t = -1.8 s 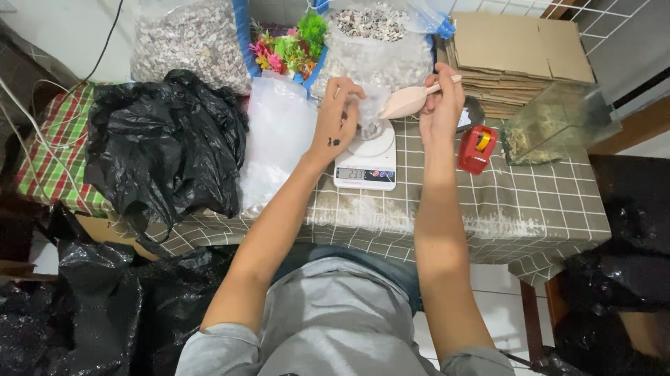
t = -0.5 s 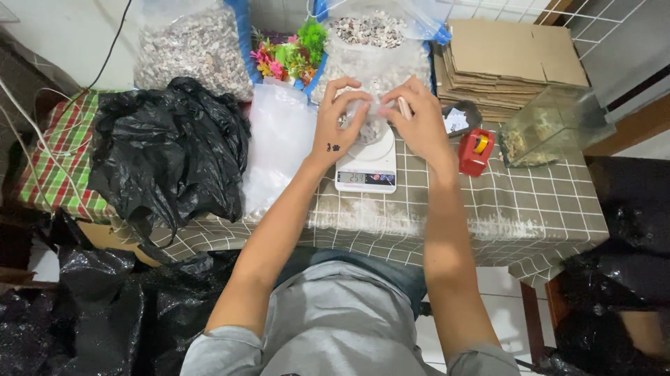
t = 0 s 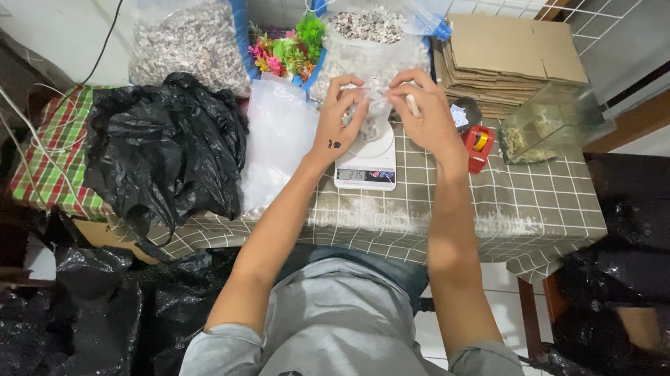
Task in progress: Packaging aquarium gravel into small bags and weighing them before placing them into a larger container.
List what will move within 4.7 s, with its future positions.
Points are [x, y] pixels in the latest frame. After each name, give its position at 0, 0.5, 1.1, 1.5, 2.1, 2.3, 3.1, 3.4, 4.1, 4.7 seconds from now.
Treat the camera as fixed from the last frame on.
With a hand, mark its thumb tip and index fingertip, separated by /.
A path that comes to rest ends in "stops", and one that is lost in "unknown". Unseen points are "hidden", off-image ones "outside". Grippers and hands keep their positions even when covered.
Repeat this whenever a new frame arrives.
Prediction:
pale pink plastic scoop: [412, 107] [415, 106] [449, 123] [435, 110] [424, 137] [433, 143] [432, 101] [438, 140] [422, 148] [408, 131]
small clear plastic bag of gravel: [374, 118] [375, 119] [375, 119] [374, 122] [377, 114] [379, 116] [384, 121] [390, 120] [379, 122] [377, 117]
left hand: [366, 100]/[366, 113] [366, 103]/[368, 114] [361, 87]/[360, 92] [370, 101]/[363, 111] [366, 87]/[372, 91] [374, 102]/[368, 93] [383, 137]/[382, 123] [392, 111]/[386, 108] [371, 107]/[375, 95] [366, 104]/[366, 102]
right hand: [391, 97]/[387, 100] [395, 95]/[389, 98] [464, 73]/[450, 67] [466, 56]/[454, 62] [391, 103]/[395, 91] [395, 103]/[400, 97] [423, 104]/[415, 90] [413, 107]/[413, 100] [393, 119]/[394, 107] [392, 90]/[389, 74]

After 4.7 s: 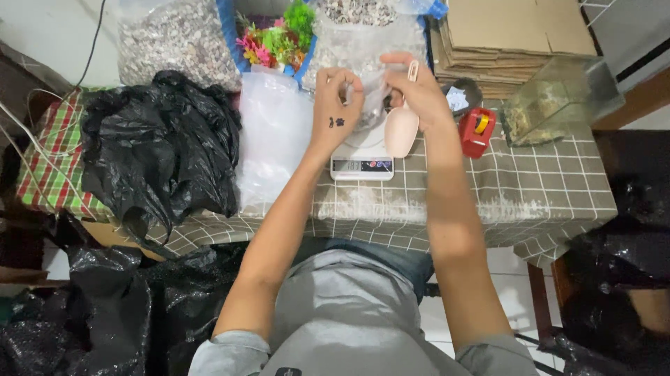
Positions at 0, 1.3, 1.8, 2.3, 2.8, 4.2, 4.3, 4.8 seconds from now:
pale pink plastic scoop: [404, 119] [407, 96] [409, 95] [401, 96] [408, 95] [408, 80] [410, 81] [410, 85]
left hand: [358, 93]/[359, 91] [370, 103]/[381, 89] [360, 130]/[365, 103] [368, 133]/[366, 87] [365, 122]/[384, 101] [366, 95]/[368, 77] [373, 114]/[374, 73] [384, 132]/[382, 85]
right hand: [385, 77]/[381, 60] [464, 65]/[438, 68] [431, 68]/[419, 77] [432, 65]/[406, 82] [445, 72]/[417, 83] [444, 50]/[439, 56] [439, 49]/[434, 58] [439, 49]/[433, 60]

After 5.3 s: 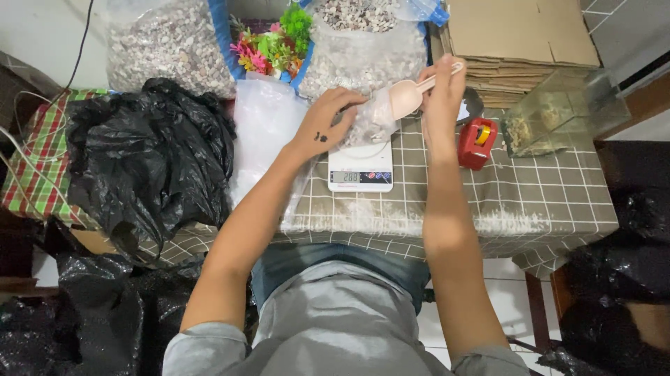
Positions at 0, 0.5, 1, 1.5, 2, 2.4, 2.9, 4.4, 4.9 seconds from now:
pale pink plastic scoop: [412, 93] [405, 95] [398, 98] [401, 91] [441, 66] [407, 10] [438, 84] [412, 92] [447, 66]
left hand: [358, 108]/[368, 100] [365, 112]/[366, 103] [365, 128]/[365, 90] [365, 131]/[372, 86] [354, 104]/[363, 83] [332, 82]/[337, 70] [337, 92]/[344, 90] [363, 124]/[362, 105] [292, 66]/[311, 60]
right hand: [448, 58]/[439, 65] [436, 59]/[430, 68] [431, 61]/[421, 72] [436, 65]/[427, 75] [491, 55]/[483, 53] [434, 10]/[421, 3] [494, 63]/[470, 63] [459, 66]/[440, 72] [505, 57]/[486, 57]

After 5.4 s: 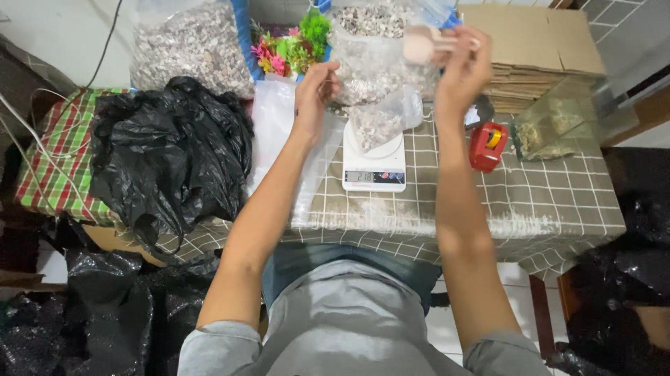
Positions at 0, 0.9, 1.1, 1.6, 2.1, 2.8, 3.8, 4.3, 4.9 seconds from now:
pale pink plastic scoop: [431, 44] [430, 92] [419, 94] [409, 101] [415, 100] [418, 15] [417, 98] [406, 98] [406, 97]
left hand: [324, 68]/[337, 66] [378, 125]/[381, 98] [379, 131]/[381, 99] [380, 141]/[380, 98] [379, 134]/[380, 95] [297, 60]/[313, 56] [367, 109]/[373, 107] [376, 130]/[380, 103] [380, 115]/[384, 94]
right hand: [461, 38]/[454, 30] [477, 62]/[455, 65] [465, 63]/[441, 68] [444, 64]/[423, 75] [459, 68]/[439, 74] [454, 20]/[448, 10] [456, 65]/[439, 65] [437, 64]/[422, 70] [450, 68]/[429, 69]

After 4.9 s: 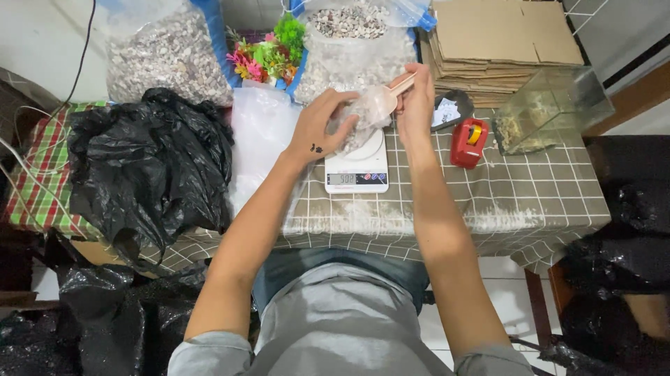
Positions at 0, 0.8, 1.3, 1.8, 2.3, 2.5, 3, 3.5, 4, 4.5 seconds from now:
pale pink plastic scoop: [385, 98] [398, 94] [420, 71] [400, 33] [398, 95] [392, 94] [396, 93] [416, 87] [382, 10] [423, 79]
left hand: [357, 117]/[360, 96] [348, 127]/[370, 110] [322, 90]/[332, 70] [300, 80]/[321, 70] [342, 115]/[355, 109] [344, 132]/[360, 109] [357, 126]/[362, 93] [351, 116]/[365, 109] [344, 107]/[350, 84] [328, 92]/[335, 79]
right hand: [426, 67]/[406, 69] [447, 68]/[425, 67] [476, 60]/[460, 56] [420, 36]/[415, 22] [430, 58]/[418, 56] [423, 55]/[409, 57] [428, 63]/[417, 64] [454, 64]/[444, 64] [406, 8]/[395, 3] [486, 63]/[472, 52]

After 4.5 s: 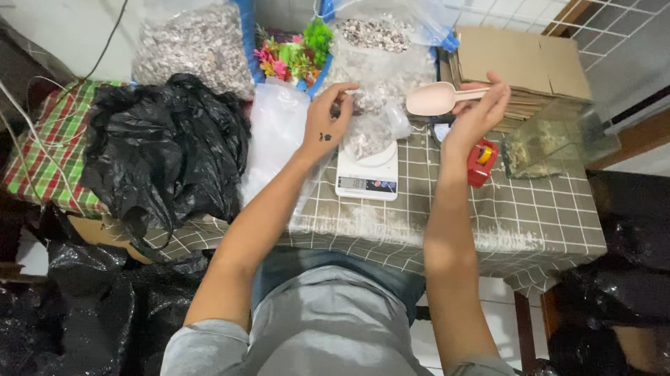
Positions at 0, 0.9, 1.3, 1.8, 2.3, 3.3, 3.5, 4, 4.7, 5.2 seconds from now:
pale pink plastic scoop: [443, 97] [404, 115] [409, 111] [451, 108] [457, 103] [433, 112] [419, 110] [403, 119] [409, 115] [409, 117]
left hand: [353, 99]/[361, 88] [377, 146]/[385, 111] [378, 139]/[388, 107] [354, 100]/[359, 75] [318, 80]/[314, 62] [363, 117]/[376, 112] [362, 136]/[380, 115] [377, 141]/[386, 110] [380, 154]/[385, 112] [377, 151]/[385, 118]
right hand: [506, 89]/[492, 78] [447, 87]/[433, 85] [452, 89]/[439, 89] [506, 97]/[489, 92] [517, 99]/[497, 93] [481, 87]/[462, 84] [464, 82]/[446, 82] [436, 85]/[422, 93] [453, 84]/[431, 90] [452, 90]/[431, 95]

